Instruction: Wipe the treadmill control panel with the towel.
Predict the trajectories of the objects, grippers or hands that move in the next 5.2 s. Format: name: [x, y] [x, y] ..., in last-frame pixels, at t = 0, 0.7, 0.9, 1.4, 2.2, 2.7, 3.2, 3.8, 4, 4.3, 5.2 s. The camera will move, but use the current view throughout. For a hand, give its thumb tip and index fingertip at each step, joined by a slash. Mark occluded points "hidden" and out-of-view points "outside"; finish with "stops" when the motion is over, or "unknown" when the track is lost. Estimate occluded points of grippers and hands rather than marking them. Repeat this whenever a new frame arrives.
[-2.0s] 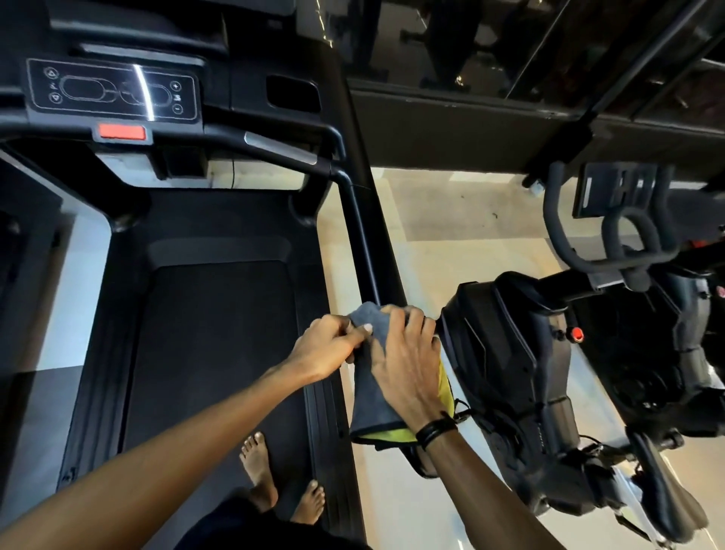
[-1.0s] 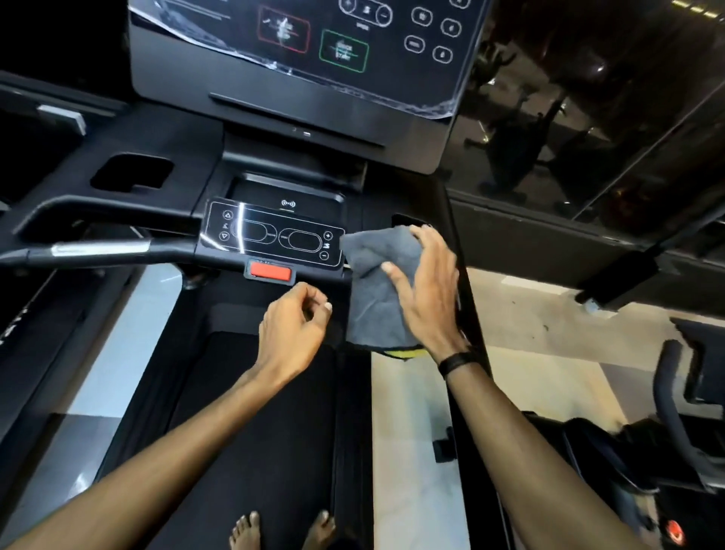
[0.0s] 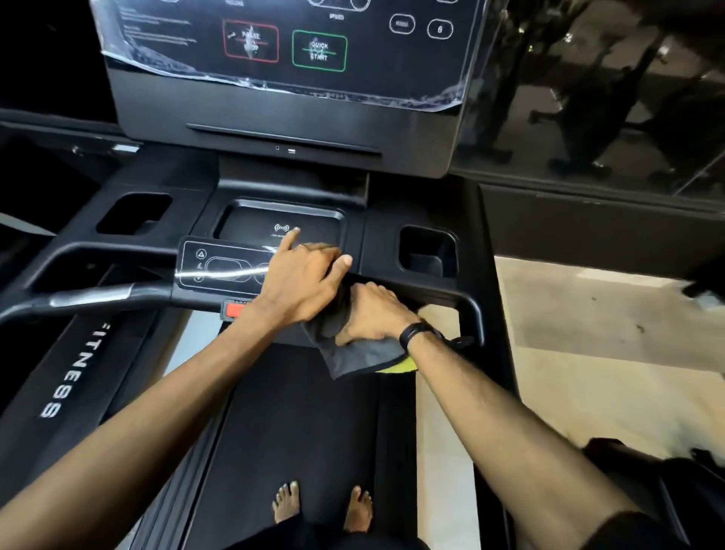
gray and yellow towel: [360, 338] [381, 334] [386, 344] [415, 348] [417, 351] [380, 332] [391, 340] [400, 350] [403, 351] [405, 306] [384, 266]
left hand: [345, 254]/[334, 265] [338, 254]/[328, 271] [336, 255]/[327, 269] [333, 256]/[329, 265] [331, 253]/[325, 270] [334, 245]/[316, 277] [337, 252]/[333, 270] [331, 255]/[333, 268] [332, 254]/[330, 269] [333, 225]/[307, 247] [327, 187]/[329, 195]
right hand: [337, 339]/[350, 309] [364, 345]/[380, 316] [371, 346]/[387, 326] [398, 356]/[412, 323] [394, 356]/[415, 324] [367, 345]/[387, 314] [359, 344]/[384, 312] [378, 351]/[419, 319] [387, 339]/[416, 322] [395, 277]/[416, 281] [344, 296]/[358, 232]

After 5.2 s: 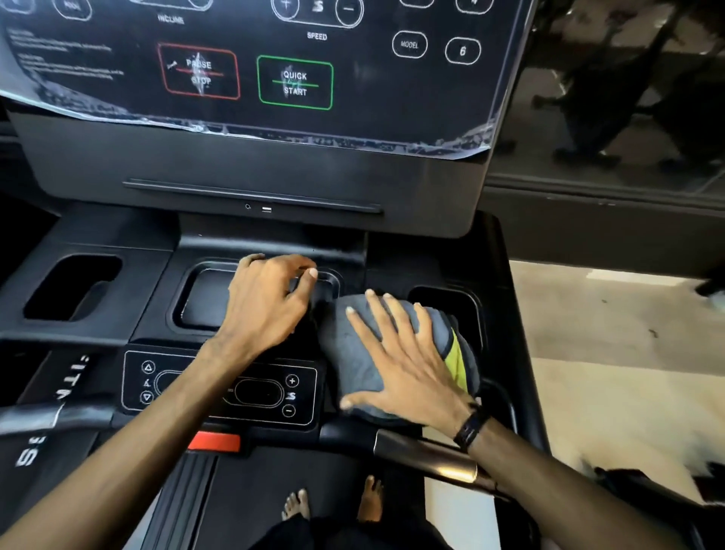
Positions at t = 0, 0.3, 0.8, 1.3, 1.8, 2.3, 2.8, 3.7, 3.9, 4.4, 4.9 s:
gray and yellow towel: [391, 354] [402, 345] [441, 363] [491, 342] [496, 286] [500, 305] [485, 273] [440, 262] [444, 277] [408, 314] [470, 363]
left hand: [313, 267]/[318, 269] [353, 261]/[355, 262] [364, 289]/[356, 266] [396, 305]/[403, 272] [402, 304]/[414, 272] [401, 307]/[412, 270] [400, 298]/[407, 264] [381, 269]/[365, 279] [379, 270]/[366, 279] [352, 246]/[347, 267] [360, 264]/[349, 284]
right hand: [340, 397]/[356, 307] [346, 383]/[335, 307] [424, 397]/[430, 327] [460, 359]/[508, 313] [484, 255]/[512, 246] [477, 294]/[500, 270] [447, 264]/[461, 241] [374, 250]/[377, 244] [386, 265]/[398, 255] [362, 331]/[374, 294] [456, 393]/[451, 341]

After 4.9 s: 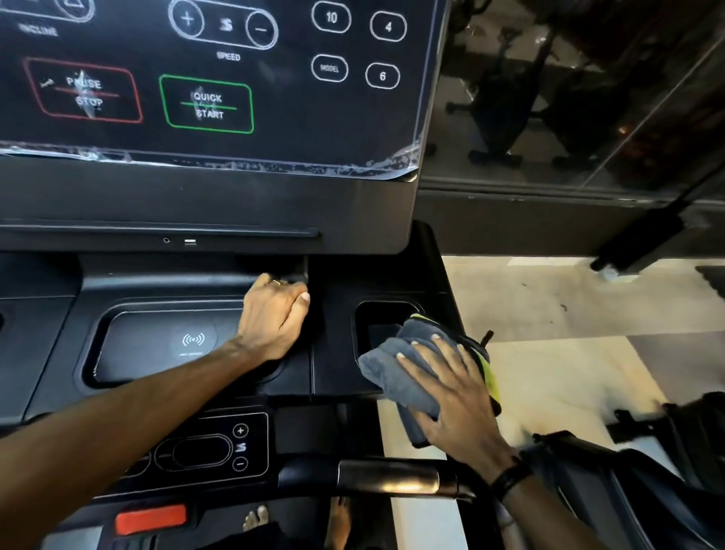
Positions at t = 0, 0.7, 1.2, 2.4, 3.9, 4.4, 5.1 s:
gray and yellow towel: [421, 372] [389, 355] [393, 369] [406, 349] [456, 370] [477, 387] [473, 391]
left hand: [303, 289]/[293, 311] [311, 292]/[301, 310] [313, 295]/[301, 314] [315, 298]/[302, 313] [319, 300]/[305, 316] [320, 301]/[306, 315] [336, 321]/[311, 329]
right hand: [412, 403]/[402, 353] [336, 325]/[353, 335] [328, 338]/[368, 348] [334, 353]/[358, 343] [439, 361]/[465, 335] [468, 370]/[489, 377] [454, 361]/[481, 363]

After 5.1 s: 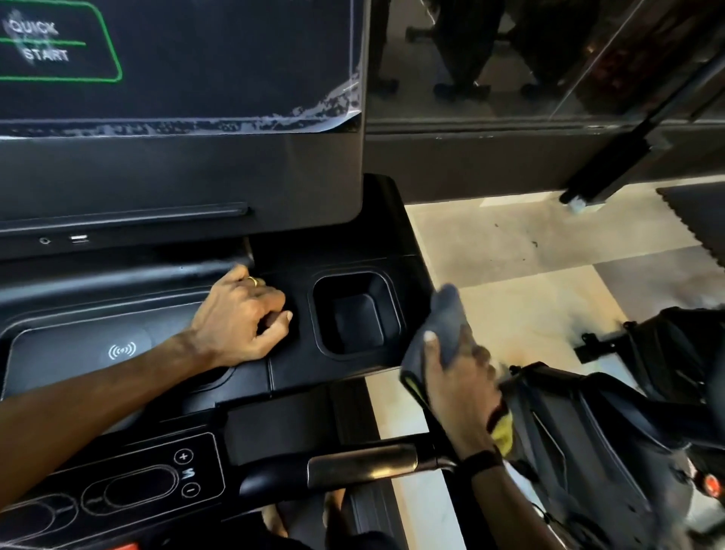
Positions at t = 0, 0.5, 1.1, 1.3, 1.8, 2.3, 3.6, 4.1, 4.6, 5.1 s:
gray and yellow towel: [447, 357] [433, 300] [414, 251] [394, 195] [332, 262] [377, 349] [457, 396] [462, 400] [468, 436] [496, 490]
left hand: [289, 307]/[262, 319] [288, 307]/[265, 319] [288, 303]/[265, 316] [286, 301]/[265, 314] [249, 297]/[227, 315] [273, 313]/[261, 324] [309, 344]/[294, 355] [323, 355]/[299, 362] [348, 372]/[313, 375] [430, 389]/[399, 385]
right hand: [425, 330]/[455, 326] [425, 280]/[443, 289] [399, 234]/[424, 234] [366, 187]/[394, 174] [272, 271]/[286, 254] [371, 398]/[351, 348] [431, 383]/[467, 366] [445, 386]/[469, 363] [449, 424]/[477, 399] [470, 463]/[495, 444]

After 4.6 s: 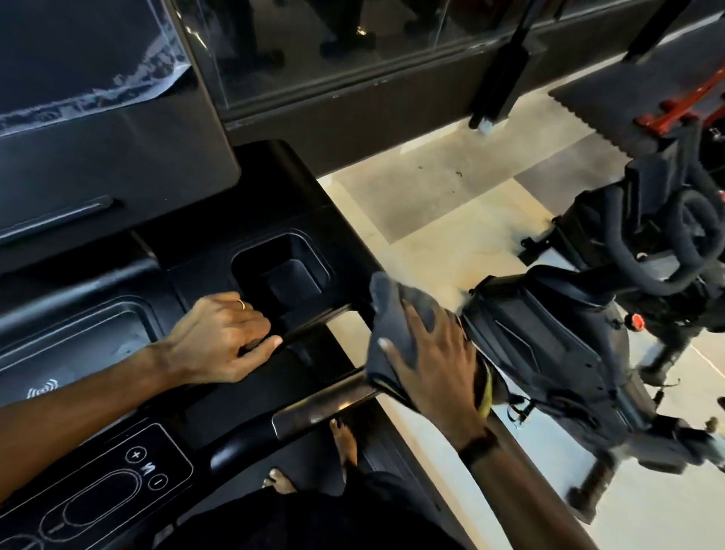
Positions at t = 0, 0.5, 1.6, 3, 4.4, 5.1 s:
gray and yellow towel: [417, 346] [451, 380] [423, 328] [211, 335] [167, 315] [88, 336]
left hand: [285, 328]/[253, 343] [363, 315]/[336, 323] [323, 303]/[294, 325] [132, 317]/[156, 302] outside outside
right hand: [395, 341]/[418, 314] [422, 366]/[443, 345] [397, 308]/[421, 298] [252, 288]/[241, 270] [80, 382]/[97, 277] [3, 413]/outside

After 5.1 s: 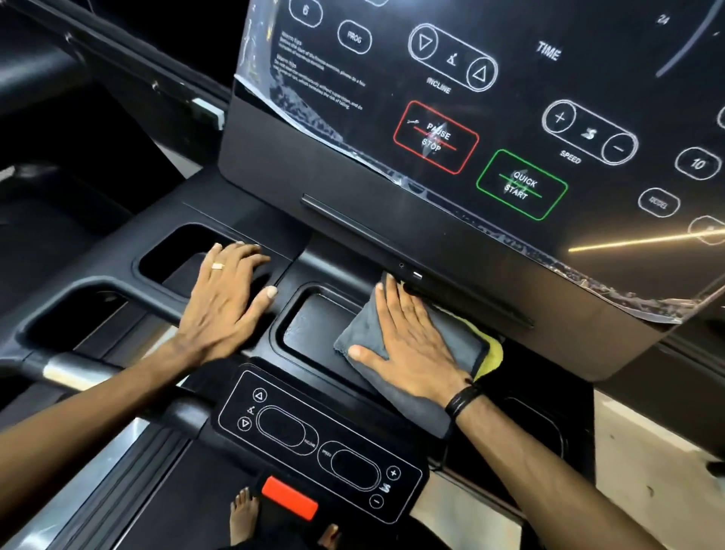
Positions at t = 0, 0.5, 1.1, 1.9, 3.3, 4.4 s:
gray and yellow towel: [417, 357] [350, 311] [384, 335] [463, 417] [329, 312] [334, 320]
left hand: [273, 285]/[264, 264] [273, 283]/[265, 257] [277, 292]/[268, 263] [279, 296]/[269, 268] [250, 267]/[253, 246] [239, 252]/[234, 238]
right hand: [350, 346]/[383, 282] [284, 297]/[301, 240] [339, 327]/[345, 279] [405, 412]/[426, 384] [272, 295]/[294, 279] [266, 316]/[283, 293]

